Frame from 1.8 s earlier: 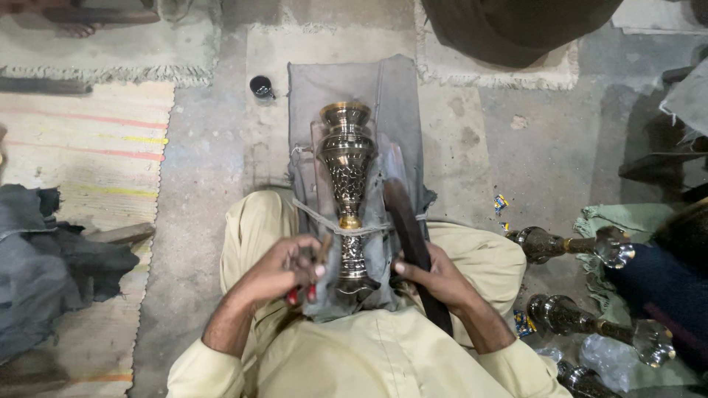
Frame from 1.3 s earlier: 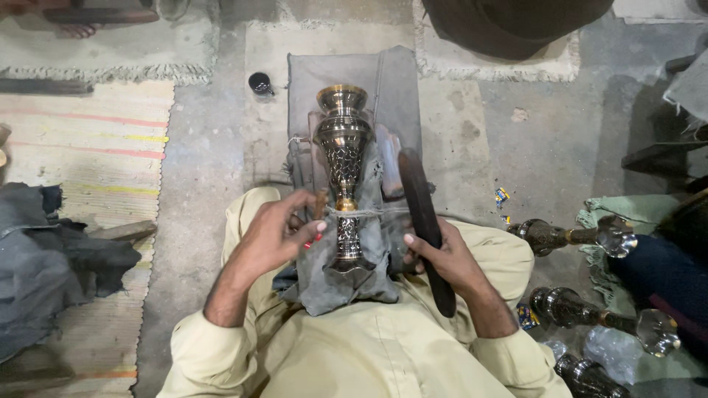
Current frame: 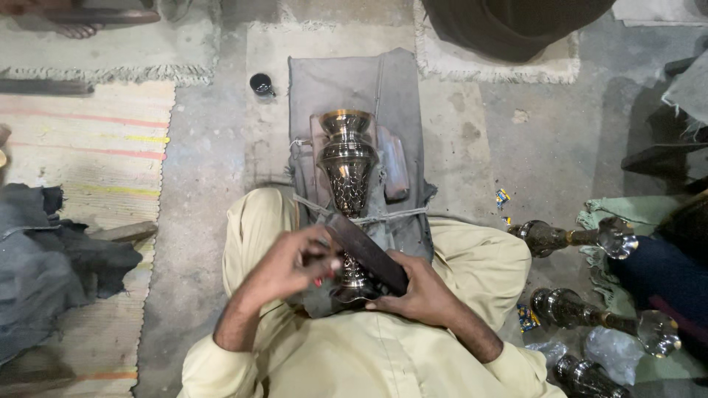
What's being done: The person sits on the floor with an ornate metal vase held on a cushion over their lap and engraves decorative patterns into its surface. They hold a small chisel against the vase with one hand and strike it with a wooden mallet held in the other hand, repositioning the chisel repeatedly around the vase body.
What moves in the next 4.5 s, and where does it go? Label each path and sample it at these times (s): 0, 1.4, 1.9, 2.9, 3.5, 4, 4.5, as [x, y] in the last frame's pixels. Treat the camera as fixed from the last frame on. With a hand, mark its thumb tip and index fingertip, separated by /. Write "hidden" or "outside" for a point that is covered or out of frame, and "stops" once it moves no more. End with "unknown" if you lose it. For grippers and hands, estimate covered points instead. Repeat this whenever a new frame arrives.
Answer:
dark wooden mallet stick: [368, 256] [485, 155] [489, 137] [491, 106] [482, 125] [480, 116] [476, 100]
small chisel: [325, 256] [393, 143] [388, 139] [376, 134] [366, 132] [357, 131] [343, 128]
left hand: [337, 264]/[336, 239] [387, 161]/[391, 135] [386, 156]/[389, 131] [371, 149]/[375, 124] [360, 151]/[363, 121] [353, 152]/[352, 124] [345, 150]/[340, 122]
right hand: [371, 308]/[377, 271] [486, 169]/[494, 148] [484, 155]/[498, 140] [482, 134]/[499, 120] [487, 133]/[484, 112] [482, 121]/[478, 104] [478, 111]/[463, 85]

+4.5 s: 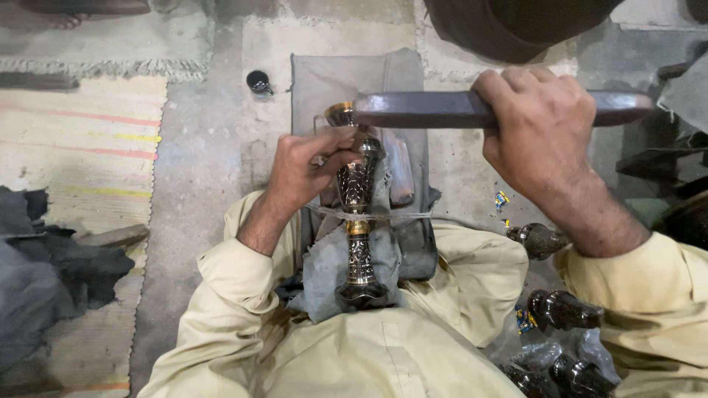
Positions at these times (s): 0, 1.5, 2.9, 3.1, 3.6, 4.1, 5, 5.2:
dark wooden mallet stick: [500, 109] [448, 125] [498, 149] [496, 149] [536, 145] [506, 146] [509, 134] [507, 140]
small chisel: [356, 135] [308, 122] [406, 140] [408, 140] [405, 140] [392, 138] stops
left hand: [357, 157]/[353, 129] [317, 136]/[311, 111] [397, 156]/[402, 133] [397, 157]/[405, 132] [396, 154]/[401, 130] [384, 158]/[388, 130] [385, 157]/[388, 130] [389, 154]/[392, 129]
right hand: [501, 121]/[488, 94] [448, 158]/[458, 133] [490, 165]/[507, 148] [491, 165]/[507, 153] [509, 164]/[527, 154] [505, 160]/[517, 144] [496, 157]/[516, 139] [501, 153]/[518, 134]

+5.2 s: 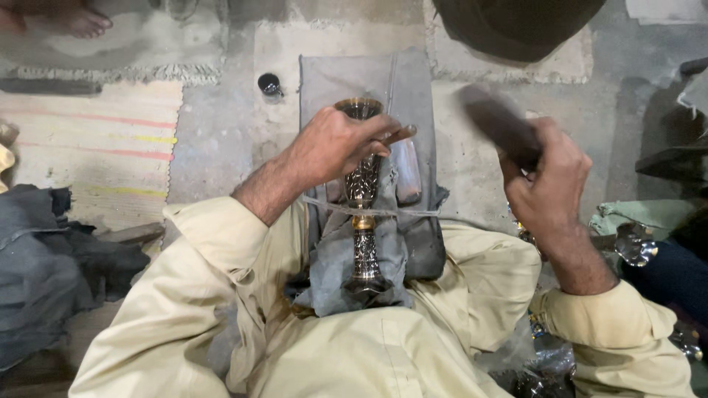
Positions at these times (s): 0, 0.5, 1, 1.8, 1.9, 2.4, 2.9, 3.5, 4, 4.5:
dark wooden mallet stick: [511, 135] [505, 142] [495, 118] [510, 125] [499, 114] [500, 118] [488, 106] [501, 107] [475, 106] [499, 108]
small chisel: [397, 135] [383, 131] [378, 129] [373, 135] [375, 134] [355, 133] [352, 138] [353, 135] [356, 134] [345, 137]
left hand: [392, 149]/[395, 125] [375, 153]/[383, 125] [373, 150]/[373, 125] [370, 148]/[372, 125] [367, 151]/[369, 126] [356, 146]/[355, 121] [352, 147]/[351, 124] [351, 145]/[352, 120] [348, 149]/[350, 123] [340, 144]/[342, 127]
right hand: [506, 148]/[522, 129] [498, 151]/[507, 128] [505, 129]/[496, 101] [505, 127]/[505, 106] [500, 124]/[509, 105] [495, 129]/[502, 105] [483, 108]/[465, 85] [497, 119]/[480, 91] [481, 117]/[474, 94] [487, 119]/[472, 93]

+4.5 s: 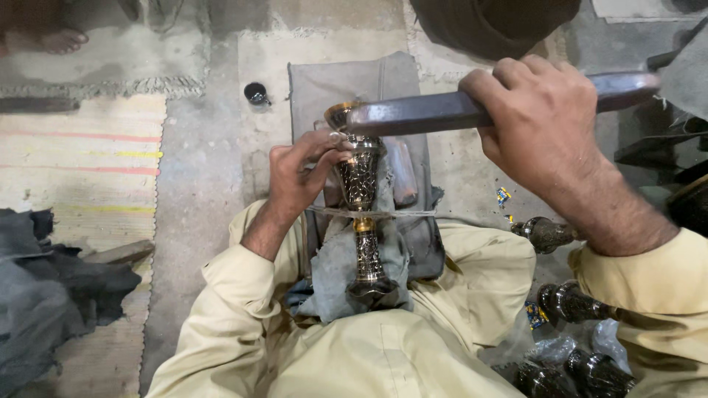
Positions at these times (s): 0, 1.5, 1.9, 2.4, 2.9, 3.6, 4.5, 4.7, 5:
dark wooden mallet stick: [498, 105] [485, 93] [486, 80] [470, 65] [470, 57] [452, 64] [390, 212] [379, 223] [370, 220]
small chisel: [343, 142] [325, 145] [319, 145] [320, 145] [318, 146] [316, 147] [335, 208] [329, 211] [325, 152]
grey rope strap: [368, 214] [368, 214] [368, 214] [368, 214] [368, 214] [368, 214] [368, 214] [368, 214] [376, 183]
left hand: [338, 149]/[340, 132] [329, 148]/[333, 128] [325, 151]/[320, 135] [319, 151]/[320, 142] [320, 150]/[321, 132] [320, 148]/[318, 141] [334, 227]/[332, 203] [342, 224]/[347, 203] [335, 167]/[333, 152]
right hand: [485, 117]/[471, 91] [464, 91]/[449, 88] [450, 79]/[449, 77] [426, 73]/[424, 71] [420, 68]/[416, 66] [414, 65]/[410, 61] [376, 240]/[386, 230] [367, 256]/[382, 237] [360, 264]/[377, 250]

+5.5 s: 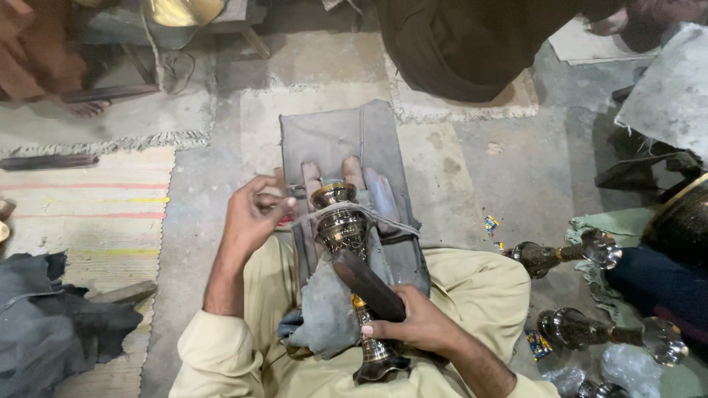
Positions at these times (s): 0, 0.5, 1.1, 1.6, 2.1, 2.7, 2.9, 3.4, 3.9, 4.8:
dark wooden mallet stick: [374, 291] [370, 293] [367, 295] [370, 295] [413, 288] [427, 284] [431, 286] [464, 239] [471, 238] [487, 232]
small chisel: [282, 188] hidden hidden hidden [266, 229] [311, 191] [355, 190] [401, 212] [400, 221] [394, 218]
grey rope strap: [347, 206] [347, 210] [349, 211] [351, 211] [342, 212] [395, 224] stops
left hand: [293, 200]/[285, 181] [323, 243]/[326, 230] [318, 222]/[312, 214] [313, 215]/[304, 213] [274, 229]/[273, 210] [322, 208]/[319, 189] [356, 217]/[356, 188] [387, 226]/[395, 206] [388, 230]/[397, 213] [371, 226]/[394, 208]
right hand: [366, 333]/[373, 318] [367, 337]/[372, 322] [364, 338]/[365, 319] [365, 343]/[369, 322] [394, 301]/[390, 288] [417, 287]/[408, 277] [420, 286]/[408, 273] [449, 262]/[463, 243] [478, 254]/[481, 229] [482, 238]/[490, 218]

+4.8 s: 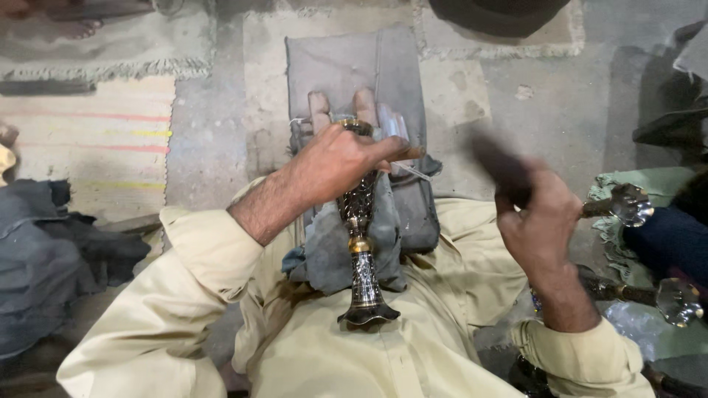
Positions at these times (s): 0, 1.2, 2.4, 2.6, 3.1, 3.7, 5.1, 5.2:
dark wooden mallet stick: [509, 175] [500, 158] [506, 134] [498, 126] [481, 112] [459, 94] [402, 303] [399, 323]
small chisel: [406, 154] [388, 154] [354, 158] [350, 160] [325, 165] [304, 165] [316, 272] [339, 283]
left hand: [379, 162]/[406, 143] [356, 164]/[381, 141] [345, 169]/[349, 150] [329, 164]/[342, 146] [324, 165]/[330, 149] [322, 167]/[319, 158] [328, 283]/[320, 263] [351, 294]/[342, 275]
right hand: [503, 182]/[515, 159] [513, 166]/[507, 141] [499, 145]/[486, 121] [488, 128]/[478, 106] [458, 108]/[449, 101] [430, 93]/[418, 88] [403, 334]/[389, 285] [408, 331]/[393, 301]

